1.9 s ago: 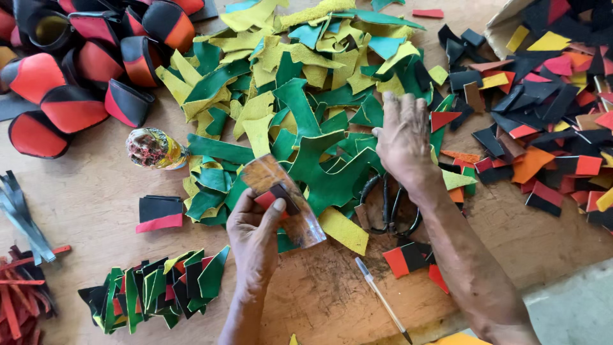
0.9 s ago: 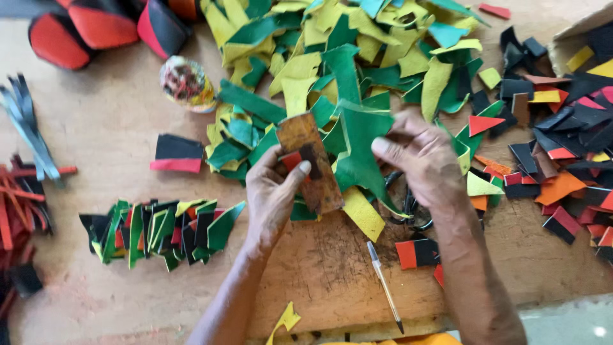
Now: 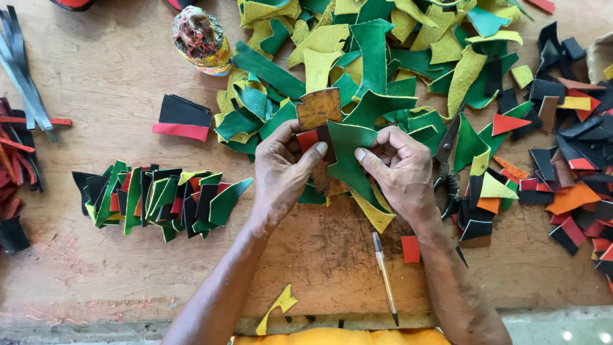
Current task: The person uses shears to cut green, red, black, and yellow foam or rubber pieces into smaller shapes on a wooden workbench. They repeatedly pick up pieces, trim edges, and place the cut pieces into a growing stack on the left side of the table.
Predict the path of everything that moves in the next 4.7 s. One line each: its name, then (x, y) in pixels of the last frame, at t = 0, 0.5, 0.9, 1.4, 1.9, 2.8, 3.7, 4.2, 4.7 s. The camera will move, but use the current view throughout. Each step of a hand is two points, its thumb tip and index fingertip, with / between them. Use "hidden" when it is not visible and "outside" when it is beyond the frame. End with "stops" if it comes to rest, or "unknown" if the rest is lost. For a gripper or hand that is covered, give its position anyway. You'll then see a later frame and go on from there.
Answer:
brown rectangular template: (322, 139) (321, 142) (321, 144) (317, 142) (314, 141) (326, 145) (329, 142) (316, 175) (316, 175)
large green scrap with a long tail: (351, 156) (349, 158) (349, 158) (344, 157) (343, 156) (362, 151) (367, 145) (368, 153) (362, 151)
left hand: (324, 143)/(320, 124) (330, 147)/(320, 133) (331, 147)/(321, 133) (325, 144)/(315, 132) (324, 143)/(314, 120) (334, 149)/(325, 121) (337, 146)/(326, 119) (363, 172)/(354, 131) (345, 149)/(328, 137)
right hand: (356, 152)/(367, 150) (358, 152)/(367, 153) (361, 154)/(363, 143) (393, 133)/(370, 133) (389, 137)/(366, 134) (388, 163)/(383, 149) (393, 159)/(384, 137) (386, 167)/(385, 145) (420, 190)/(453, 176)

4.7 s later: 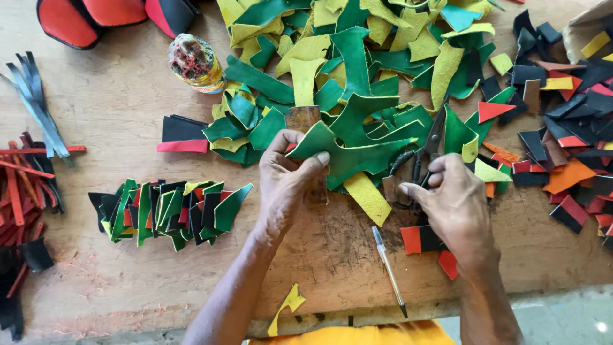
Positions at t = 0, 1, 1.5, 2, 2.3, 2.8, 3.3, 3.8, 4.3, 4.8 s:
brown rectangular template: (305, 123) (305, 123) (305, 123) (305, 123) (305, 123) (305, 123) (305, 123) (305, 123) (303, 158) (310, 166)
small red and black piece: (293, 149) (293, 149) (293, 149) (293, 149) (293, 149) (293, 149) (293, 149) (293, 149) (297, 161) (300, 163)
large green scrap with a long tail: (343, 155) (309, 128) (299, 127) (315, 132) (319, 133) (328, 136) (343, 125) stops
small angular green piece: hidden hidden hidden hidden hidden hidden (317, 150) (345, 162) (347, 158) (336, 162)
black-handled shears: (424, 161) (380, 227) (356, 220) (336, 201) (341, 201) (346, 206) (382, 179) (423, 164) stops
left hand: (325, 154)/(309, 145) (292, 138)/(286, 131) (285, 142)/(277, 129) (297, 149)/(291, 137) (302, 150)/(298, 141) (308, 152)/(306, 152) (312, 152)/(314, 140) (345, 172)/(340, 155) (299, 148)/(270, 134) (312, 160)/(305, 151)
right hand: (403, 187)/(433, 171) (374, 264)/(381, 256) (361, 262)/(362, 226) (335, 235)/(349, 219) (339, 227)/(356, 223) (344, 227)/(354, 227) (372, 198)/(390, 202) (352, 169)/(365, 150) (360, 154)/(361, 143) (345, 167)/(346, 140)

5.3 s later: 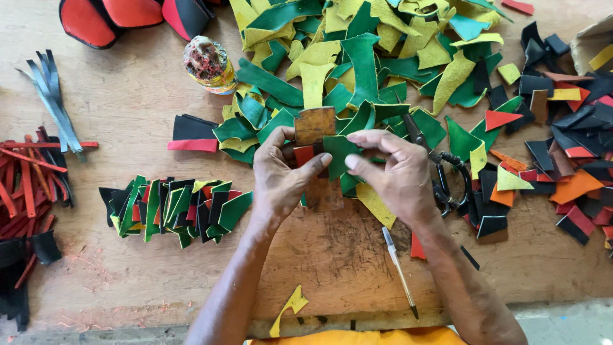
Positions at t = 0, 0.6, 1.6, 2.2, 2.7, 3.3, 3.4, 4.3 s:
brown rectangular template: (318, 153) (323, 163) (317, 162) (333, 165) (336, 162) (331, 166) (328, 168) (314, 162)
small red and black piece: (308, 154) (313, 159) (306, 157) (324, 165) (329, 162) (323, 163) (320, 164) (305, 160)
small angular green piece: (339, 155) (343, 160) (341, 158) (357, 163) (358, 161) (354, 165) (352, 166) (370, 162)
left hand: (327, 156)/(313, 137) (331, 159)/(316, 143) (327, 157)/(309, 143) (332, 160)/(332, 148) (329, 165)/(330, 152) (335, 169)/(331, 153) (338, 168)/(330, 152) (326, 163)/(318, 147)
right hand: (352, 159)/(352, 135) (364, 151)/(362, 129) (376, 145)/(361, 135) (347, 169)/(356, 153) (359, 162)/(357, 148) (353, 166)/(352, 154) (357, 161)/(350, 152) (367, 164)/(368, 145)

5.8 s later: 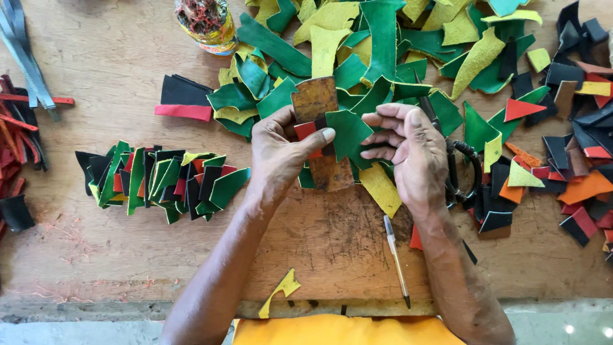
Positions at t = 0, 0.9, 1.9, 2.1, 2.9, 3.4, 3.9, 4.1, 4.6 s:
brown rectangular template: (322, 134) (328, 136) (342, 134) (348, 133) (340, 182) stops
small red and black piece: (312, 134) (315, 138) (322, 130) (327, 128) (322, 127) stops
small angular green piece: (347, 132) (349, 133) (353, 129) (357, 127) (350, 114) (347, 101) (346, 106) (340, 104) (337, 102)
black-handled shears: (452, 151) (452, 151) (452, 151) (452, 151) (458, 148) (531, 160) (383, 221) (372, 219) (368, 209)
left hand: (330, 132)/(324, 111) (334, 133)/(326, 105) (342, 130)/(325, 102) (346, 130)/(326, 97) (350, 130)/(326, 101) (352, 122)/(348, 96) (357, 129)/(346, 87) (350, 126)/(339, 84) (346, 125)/(335, 85)
right hand: (416, 113)/(383, 109) (393, 122)/(369, 124) (373, 132)/(371, 121) (380, 127)/(375, 118) (446, 180)/(473, 156) (450, 203)/(459, 192) (354, 236)/(352, 202) (351, 230)/(361, 212) (350, 224)/(357, 212)

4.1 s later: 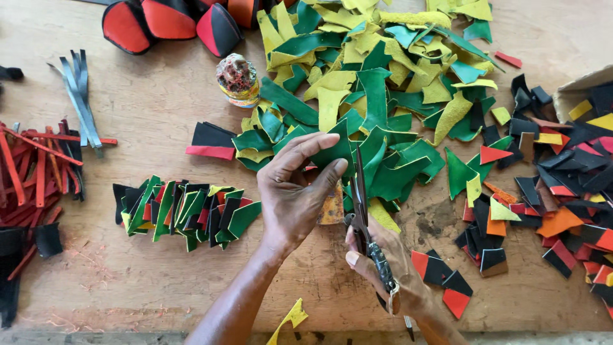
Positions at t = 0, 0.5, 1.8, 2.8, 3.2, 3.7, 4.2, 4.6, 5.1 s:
small red and black piece: (317, 170) (317, 170) (317, 170) hidden hidden hidden (324, 182) hidden hidden
small angular green piece: (334, 149) (332, 148) (345, 154) (360, 165) (365, 169) (377, 181) (353, 191) (337, 203) (303, 217)
black-handled shears: (363, 228) (359, 223) (364, 217) (370, 218) (375, 214) (425, 187) stops
pointed green piece: (243, 218) (243, 218) (243, 218) (243, 218) (243, 218) (243, 218) (243, 218) (243, 218) (278, 213)
left hand: (342, 165)/(334, 135) (339, 165)/(330, 136) (351, 174)/(345, 141) (363, 187)/(361, 156) (366, 186)/(363, 158) (364, 191)/(367, 166) (312, 190)/(317, 170) (330, 198)/(334, 179) (266, 219)/(272, 195)
right hand: (347, 255)/(354, 241) (345, 251)/(351, 242) (348, 239)/(353, 237) (354, 233)/(355, 231) (360, 231)/(359, 234) (408, 201)/(426, 163) (353, 195)/(344, 179) (344, 199)/(336, 175) (289, 243)/(281, 219)

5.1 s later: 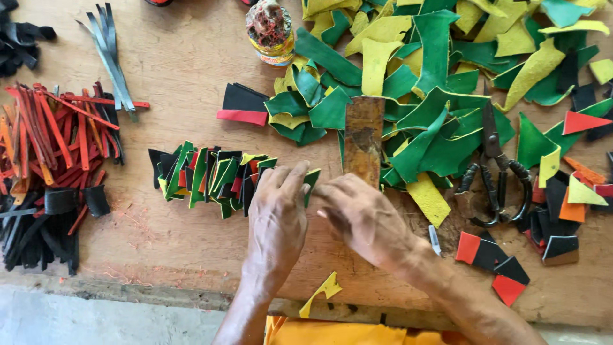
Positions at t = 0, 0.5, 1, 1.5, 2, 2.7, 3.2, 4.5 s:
small red and black piece: hidden hidden (306, 196) (293, 198) hidden hidden hidden hidden
large green scrap with a long tail: (419, 149) (419, 149) (419, 149) (419, 149) (419, 149) (420, 152) (426, 144) (420, 113)
small angular green piece: (337, 190) (303, 202) (306, 203) (303, 198) (292, 191) (276, 181) stops
pointed green piece: (310, 182) (290, 188) (285, 187) (281, 179) hidden hidden hidden hidden
left hand: (297, 188)/(304, 163) (293, 195)/(284, 157) (274, 190)/(266, 183) (279, 193)/(266, 200) (282, 194)/(282, 181) (403, 180)/(403, 162) (421, 157)/(413, 134) (443, 178)/(464, 149)
right hand: (321, 214)/(313, 189) (312, 193)/(302, 170) (325, 189)/(310, 184) (316, 195)/(302, 183) (285, 183)/(267, 163) (417, 151)/(422, 130) (435, 161)/(470, 131) (484, 167)/(500, 144)

